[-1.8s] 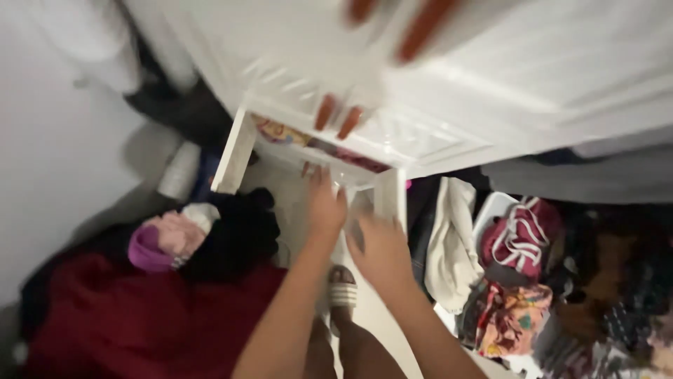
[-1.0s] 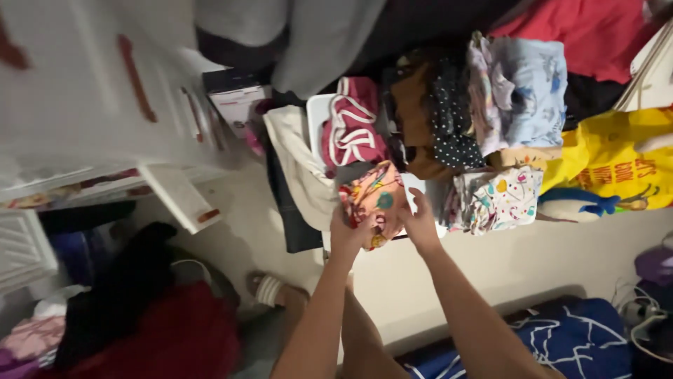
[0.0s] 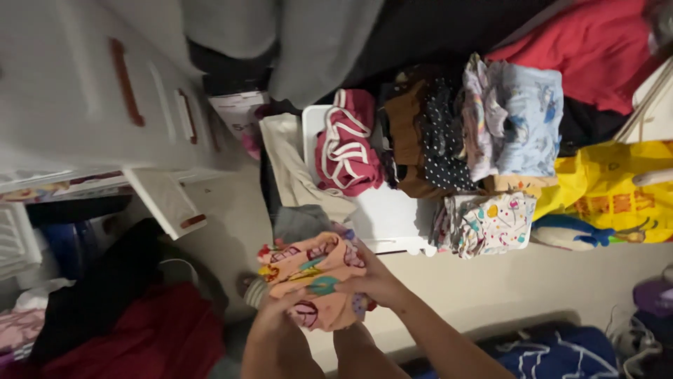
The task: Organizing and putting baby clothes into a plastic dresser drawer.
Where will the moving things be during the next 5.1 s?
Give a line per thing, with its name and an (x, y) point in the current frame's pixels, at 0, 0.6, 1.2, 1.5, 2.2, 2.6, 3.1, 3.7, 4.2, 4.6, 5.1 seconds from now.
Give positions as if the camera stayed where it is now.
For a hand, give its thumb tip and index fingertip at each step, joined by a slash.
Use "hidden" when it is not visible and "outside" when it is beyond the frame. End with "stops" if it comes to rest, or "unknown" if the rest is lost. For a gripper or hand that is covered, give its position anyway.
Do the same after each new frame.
peach donut-print clothes stack: (316, 279) outside outside outside outside hidden hidden hidden hidden hidden hidden
white candy-print clothes stack: (488, 223) (488, 223) (488, 223) (488, 223) (488, 223) (488, 223) (488, 223) (488, 223) (488, 223) (488, 223) (446, 252)
white chevron cabinet door with brown handle: (16, 237) (16, 237) (16, 237) (16, 237) (16, 237) (16, 237) outside (2, 225) hidden hidden hidden
white chevron cabinet door with brown handle: (166, 200) (166, 200) (166, 200) (166, 200) (166, 200) (166, 200) (166, 200) (96, 199) hidden hidden hidden
left hand: (301, 292)/(312, 283) outside/(6, 337) outside outside outside outside outside outside (52, 261)/(86, 245) (294, 267)/(304, 262) (454, 261)/(411, 239)
right hand: (339, 287)/(335, 244) (143, 272)/(138, 277) outside outside outside outside outside (36, 229)/(51, 222) (95, 253)/(97, 241) (324, 272)/(320, 260) (489, 258)/(498, 252)

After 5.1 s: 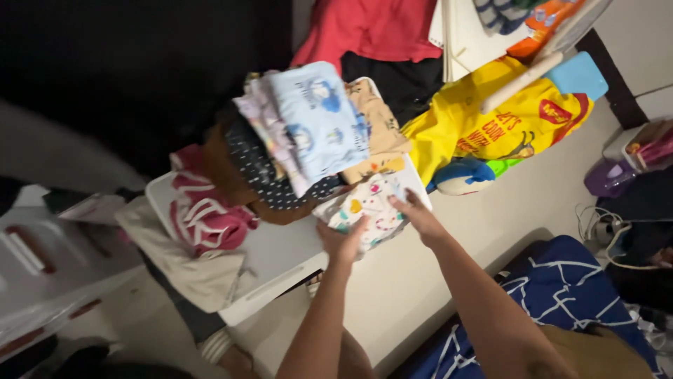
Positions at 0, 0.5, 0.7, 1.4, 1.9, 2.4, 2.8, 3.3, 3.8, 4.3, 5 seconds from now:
white candy-print clothes stack: (368, 211) (356, 221) (345, 233) (128, 372) outside outside outside outside outside outside outside
white chevron cabinet door with brown handle: hidden hidden hidden hidden outside outside outside outside outside (57, 326) (57, 326)
left hand: (363, 218)/(325, 216) (337, 226)/(321, 219) (327, 236)/(325, 228) outside outside outside outside outside outside outside outside
right hand: (395, 199)/(409, 188) (376, 210)/(369, 205) (365, 225)/(357, 212) (148, 359)/(139, 337) outside outside outside outside outside (21, 369)/(19, 358) outside

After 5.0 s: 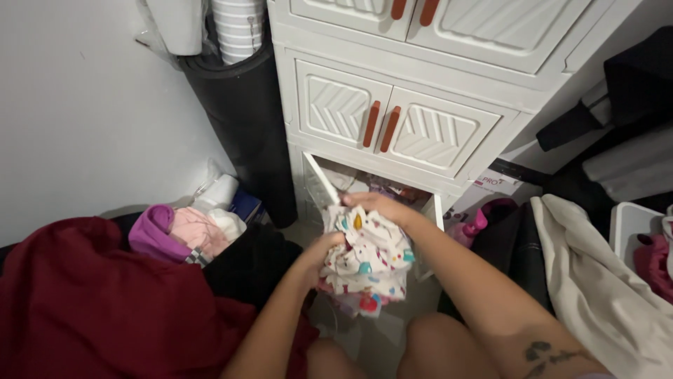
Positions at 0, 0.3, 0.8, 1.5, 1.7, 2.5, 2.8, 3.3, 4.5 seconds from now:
white candy-print clothes stack: (365, 256) (367, 269) (335, 195) (329, 180) (337, 167) (351, 162) (353, 163) hidden hidden
white chevron cabinet door with brown handle: (321, 184) (299, 186) (291, 182) (291, 182) (291, 182) (291, 182) (291, 182) (291, 182) hidden
left hand: (347, 239)/(355, 242) (352, 238)/(358, 244) (312, 198)/(320, 192) (325, 189)/(307, 187) (335, 182)/(313, 156) (343, 165)/(344, 157) (351, 167)/(346, 149) (413, 206)/(415, 206) outside
right hand: (347, 197)/(339, 200) (306, 214)/(298, 205) (378, 213)/(383, 223) (354, 169)/(340, 169) (368, 154)/(355, 154) (346, 181)/(351, 163) (349, 188)/(344, 168) (429, 200)/(423, 179) outside

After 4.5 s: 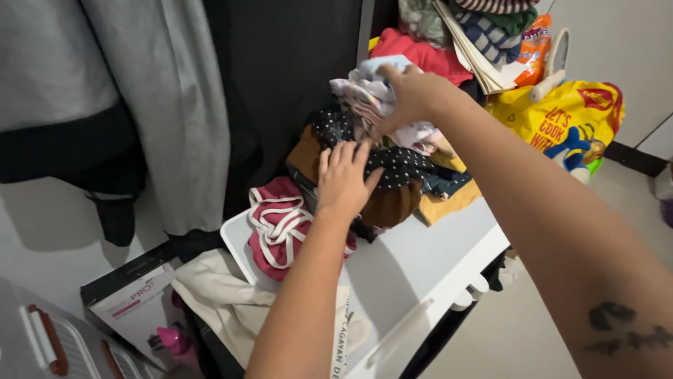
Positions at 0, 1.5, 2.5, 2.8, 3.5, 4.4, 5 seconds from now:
light blue princess-print clothes stack: (381, 100) (254, 205) (295, 222) (299, 223) (300, 221) (295, 215) (197, 266)
green and cream floral garment: hidden (356, 102) (434, 22) (414, 118) (436, 135) (401, 125) (401, 125)
pink multicolor cartoon-print garment: hidden (394, 138) (397, 88) (375, 112) (375, 112) (421, 52) (175, 226)
peach dotted and lilac folded garments: hidden hidden hidden hidden hidden (417, 30) (184, 201)
pale pink printed garment: (357, 100) (204, 212) (294, 274) (297, 275) (300, 275) (298, 270) (216, 311)
left hand: (380, 169)/(365, 136) (233, 203)/(244, 192) (267, 222)/(257, 215) (271, 221)/(261, 216) (268, 220)/(258, 216) (264, 218)/(252, 214) (170, 263)/(141, 259)
right hand: (375, 138)/(382, 65) (255, 209)/(247, 172) (452, 35)/(450, 29) (399, 116)/(398, 104) (412, 99)/(423, 103) (442, 41)/(434, 25) (226, 219)/(225, 204)

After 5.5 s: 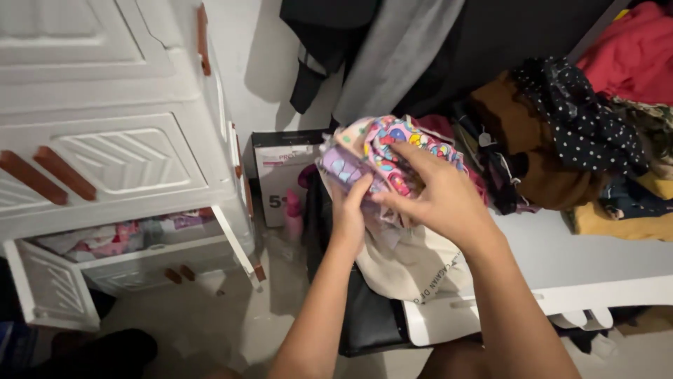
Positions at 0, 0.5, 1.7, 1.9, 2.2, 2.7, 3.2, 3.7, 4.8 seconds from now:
light blue princess-print clothes stack: (376, 205) (388, 218) (381, 166) (355, 175) (245, 193) (135, 298) (122, 288) (106, 293) (62, 288)
pink multicolor cartoon-print garment: (412, 149) (417, 137) (466, 169) (436, 193) (436, 193) (436, 193) hidden hidden hidden
peach dotted and lilac folded garments: (355, 158) (378, 165) (331, 134) (295, 136) (177, 174) (68, 326) (86, 306) hidden (100, 338)
pale pink printed garment: hidden hidden (373, 207) (347, 216) hidden hidden hidden (144, 257) (178, 212)
white chevron cabinet door with brown handle: (50, 286) (50, 286) (50, 286) (50, 286) (50, 286) (50, 286) (8, 307) outside outside
left hand: (361, 175)/(345, 154) (371, 157)/(351, 143) (300, 134)/(323, 128) (266, 145)/(292, 138) (139, 151)/(169, 152) (63, 307)/(96, 303) (88, 284)/(45, 293) (76, 295)/(95, 284) (35, 288)/(59, 280)
right hand: (380, 196)/(396, 144) (421, 147)/(412, 161) (425, 183)/(429, 167) (420, 136)/(412, 131) (303, 139)/(228, 163) (160, 255)/(131, 261) (134, 294)/(134, 254) (139, 283)/(137, 253) (204, 184)/(189, 178)

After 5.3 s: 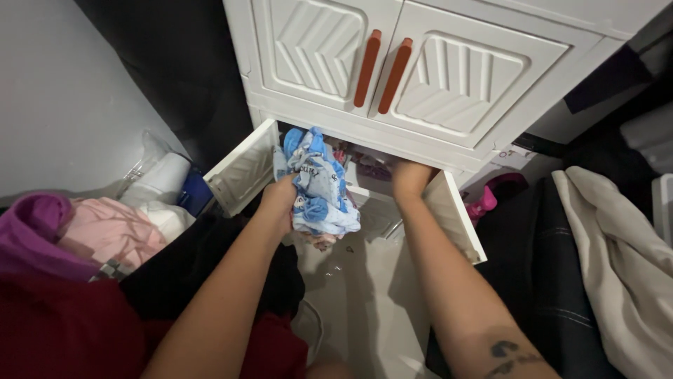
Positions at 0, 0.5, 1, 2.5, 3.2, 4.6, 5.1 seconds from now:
light blue princess-print clothes stack: (316, 184) (324, 185) (334, 199) (354, 201) (326, 160) hidden hidden
peach dotted and lilac folded garments: (321, 240) (328, 241) (331, 255) hidden hidden hidden hidden
white chevron cabinet door with brown handle: (242, 168) (242, 168) (242, 168) (242, 168) (275, 137) (300, 156) (303, 151)
white chevron cabinet door with brown handle: (456, 218) (456, 218) (456, 218) (456, 218) (456, 218) (438, 211) (407, 185)
left hand: (306, 173)/(316, 176) (312, 173)/(322, 179) (323, 175)/(344, 188) (332, 172)/(327, 165) (255, 119)/(238, 123) (295, 123)/(293, 147) (336, 152)/(334, 155)
right hand: (402, 154)/(408, 143) (392, 134)/(401, 129) (388, 194)/(382, 188) (419, 194)/(373, 185) (367, 144)/(363, 135) (473, 193)/(488, 175) (421, 183)/(419, 177)

